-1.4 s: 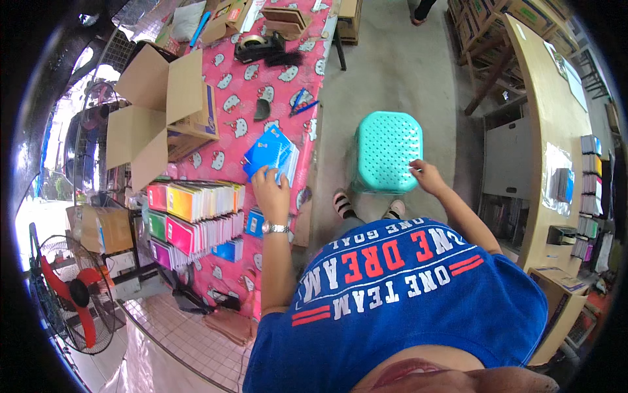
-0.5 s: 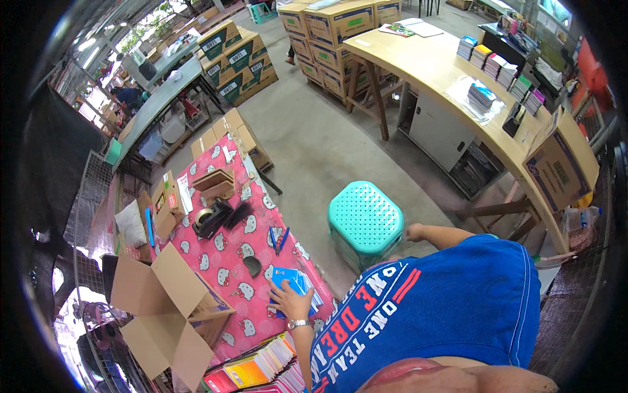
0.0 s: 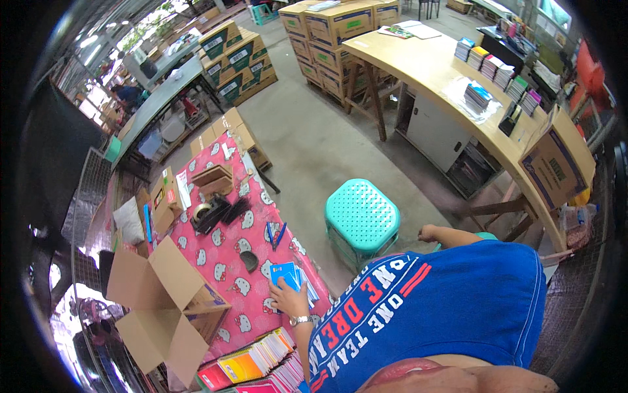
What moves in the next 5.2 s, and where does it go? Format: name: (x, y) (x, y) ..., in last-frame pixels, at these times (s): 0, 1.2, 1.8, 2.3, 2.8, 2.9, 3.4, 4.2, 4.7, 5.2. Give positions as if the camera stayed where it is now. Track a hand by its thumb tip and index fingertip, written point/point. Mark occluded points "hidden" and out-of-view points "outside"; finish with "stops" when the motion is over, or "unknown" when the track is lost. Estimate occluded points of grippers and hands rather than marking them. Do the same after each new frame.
small blue notebook: (286, 278) (297, 288) (288, 292) (289, 297) (289, 295) (287, 295) (289, 288) (294, 294) (294, 282) (293, 271)
left hand: (304, 285)/(280, 280) (313, 283)/(301, 285) (304, 296)/(289, 293) (293, 306)/(280, 305) (288, 297)/(280, 301) (285, 298)/(279, 302) (286, 289)/(278, 290) (295, 300)/(289, 302) unknown
right hand: (418, 242)/(422, 241) (257, 223)/(251, 217) (246, 220)/(243, 220) (255, 249)/(247, 254) (274, 278)/(267, 285) (274, 280)/(268, 287) (264, 272)/(257, 281) (290, 272)/(281, 271) (299, 277)/(281, 264) (309, 265)/(285, 247)

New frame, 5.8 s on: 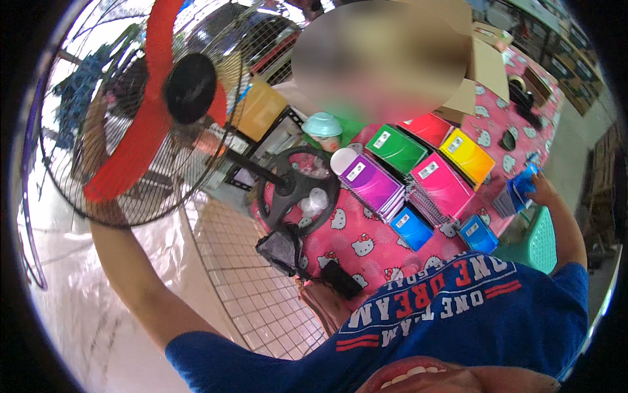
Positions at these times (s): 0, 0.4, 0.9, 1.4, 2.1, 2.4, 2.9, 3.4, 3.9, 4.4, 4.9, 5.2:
black spiral coil: hidden hidden hidden hidden hidden hidden (510, 177) (515, 178) (519, 175) (523, 172) stops
left hand: (116, 117)/(119, 113) (122, 121)/(126, 116) (107, 148)/(111, 141) (108, 284)/(102, 280) (530, 245)/(532, 239) (532, 217)/(533, 208) (530, 210)/(529, 194) (521, 197)/(518, 188) (451, 251)/(436, 257) (529, 202)/(528, 192) (524, 198)/(523, 185) (522, 181)/(520, 169)
right hand: (528, 198)/(533, 176) (528, 197)/(534, 181) (526, 196)/(531, 185) (520, 190)/(523, 180) (517, 187)/(516, 181) (519, 186)/(519, 180) (526, 175)/(524, 179) (534, 189)/(526, 183) (530, 192)/(523, 186) (532, 187)/(523, 181) (537, 167)/(529, 164) (530, 189)/(520, 162)

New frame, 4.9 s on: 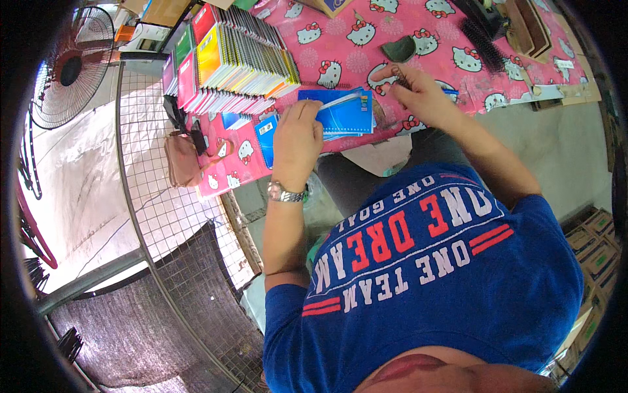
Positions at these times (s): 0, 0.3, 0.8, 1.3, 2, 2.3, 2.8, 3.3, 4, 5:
small blue notebook: (332, 104) (335, 99) (330, 104) (325, 105) (324, 116) (331, 110) (329, 111) (333, 114) (328, 108) (328, 104)
dark green rubber pad: (398, 49) (398, 49) (398, 49) (398, 49) (398, 49) (398, 49) (390, 49) (357, 88) (337, 85) (345, 56)
black spiral coil: (358, 86) (344, 84) (318, 82) (313, 80) (315, 89) (318, 83) (329, 82) (346, 110) (334, 104) (331, 98)
left hand: (312, 121)/(319, 102) (330, 97)/(324, 78) (336, 108)/(335, 92) (345, 107)/(340, 97) (349, 115)/(344, 106) (344, 115)/(343, 99) (348, 116)/(342, 105) (351, 120)/(333, 108) (314, 116)/(303, 107) (315, 113)/(303, 104)
right hand: (387, 93)/(377, 82) (352, 117)/(347, 71) (355, 91)/(342, 86) (357, 88)/(347, 86) (364, 109)/(353, 99) (358, 108)/(353, 92) (380, 46)/(387, 29) (364, 98)/(336, 95) (349, 102)/(324, 99) (349, 69)/(337, 53)

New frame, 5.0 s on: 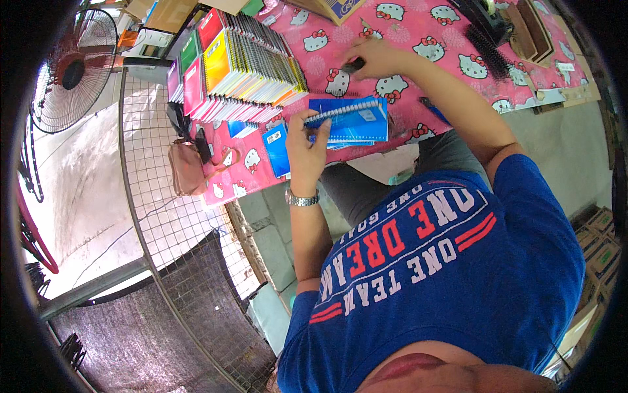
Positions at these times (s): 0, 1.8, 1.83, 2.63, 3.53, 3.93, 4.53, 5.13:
small blue notebook: (342, 115) (283, 149) (284, 148) (280, 151) stops
dark green rubber pad: (354, 66) (404, 68) (404, 68) (404, 68) (404, 68) (404, 68) (404, 68) (401, 77)
black spiral coil: (343, 108) (294, 148) (295, 147) (294, 147) (294, 147) (294, 147) (294, 147) hidden
left hand: (327, 123)/(315, 114) (282, 140)/(269, 126) (284, 142)/(269, 128) (370, 148)/(370, 129) (350, 119)/(348, 109) (354, 122)/(355, 111) (356, 123)/(356, 104) (359, 131)/(349, 118)
right hand: (358, 78)/(346, 62) (434, 85)/(435, 68) (444, 75)/(446, 60) (480, 48)/(478, 40) (379, 102)/(367, 98) (380, 113)/(366, 107) (382, 118)/(360, 92) (409, 86)/(401, 69)

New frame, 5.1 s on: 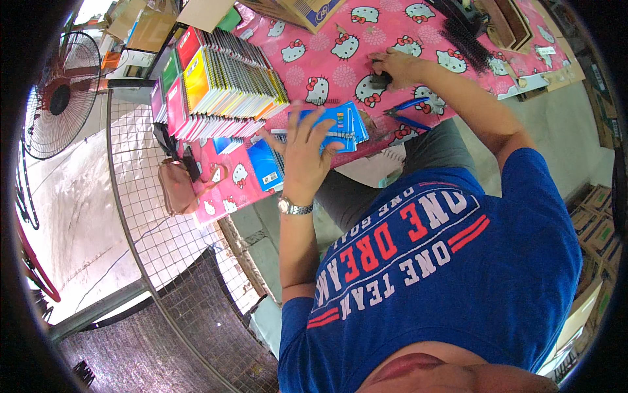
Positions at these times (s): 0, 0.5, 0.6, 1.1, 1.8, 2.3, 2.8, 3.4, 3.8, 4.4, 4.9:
small blue notebook: (322, 134) (324, 135) (324, 134) (330, 132) (327, 125) (328, 125) (326, 111) (328, 107) (320, 110) (261, 165) (262, 163)
dark green rubber pad: (381, 79) (354, 110) (342, 107) (338, 111) (334, 98) (315, 110) (385, 66) stops
blue-handled pliers: (405, 113) (405, 113) (405, 113) (405, 113) (405, 113) (405, 113) (405, 113) (345, 134) (333, 159) (424, 98) (424, 98)
black spiral coil: (322, 102) (336, 130) (336, 129) (322, 144) (327, 121) (327, 121) (319, 105) (318, 102) (309, 107) (274, 160) (275, 159)
left hand: (341, 138)/(330, 126) (338, 138)/(322, 126) (340, 138)/(323, 124) (307, 140)/(299, 125) (311, 135)/(304, 127) (312, 132)/(303, 123) (305, 125)/(296, 121) (307, 130)/(300, 121) (305, 140)/(297, 128) (255, 185)/(248, 184) (269, 171)/(258, 169)
right hand: (389, 87)/(380, 71) (366, 115)/(341, 114) (364, 111)/(338, 110) (345, 116)/(324, 113) (335, 94)/(318, 103) (320, 103)/(308, 107) (390, 81)/(384, 55) (358, 140)/(349, 111) (339, 170)/(327, 152) (421, 79)/(420, 62) (457, 40)/(455, 33)

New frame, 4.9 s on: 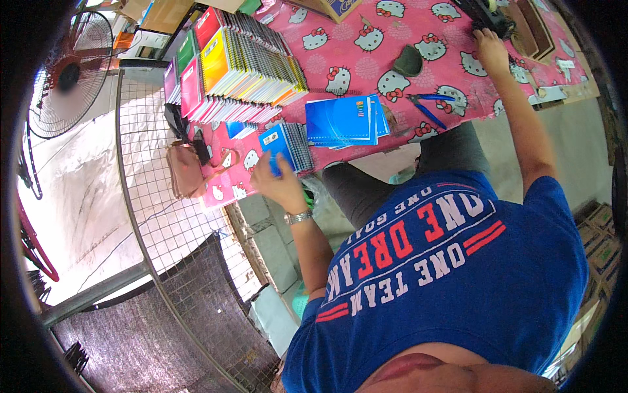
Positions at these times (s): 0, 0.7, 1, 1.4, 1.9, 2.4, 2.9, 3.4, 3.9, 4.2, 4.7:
dark green rubber pad: (408, 61) (408, 61) (408, 61) (408, 61) (408, 61) (408, 61) (403, 65) (381, 97) (367, 94) (359, 96) (400, 59)
black spiral coil: hidden (341, 91) (343, 89) (341, 92) (346, 93) (340, 93) (339, 92) (361, 117) (351, 115) (352, 114) (348, 106)
left hand: (283, 159)/(271, 157) (350, 133)/(353, 117) (360, 110)/(348, 101) (364, 113)/(349, 106) (363, 116)/(353, 106) (364, 127)/(358, 113) (359, 127)/(352, 113) (361, 126)/(347, 113) (333, 126)/(323, 118) (333, 123)/(323, 114) (329, 122)/(320, 112)
right hand: (480, 42)/(478, 36) (384, 112)/(369, 101) (378, 96)/(362, 86) (378, 110)/(362, 103) (393, 114)/(374, 114) (389, 118)/(373, 101) (400, 71)/(398, 53) (390, 105)/(369, 98) (376, 109)/(356, 101) (367, 107)/(344, 100) (398, 73)/(389, 53)

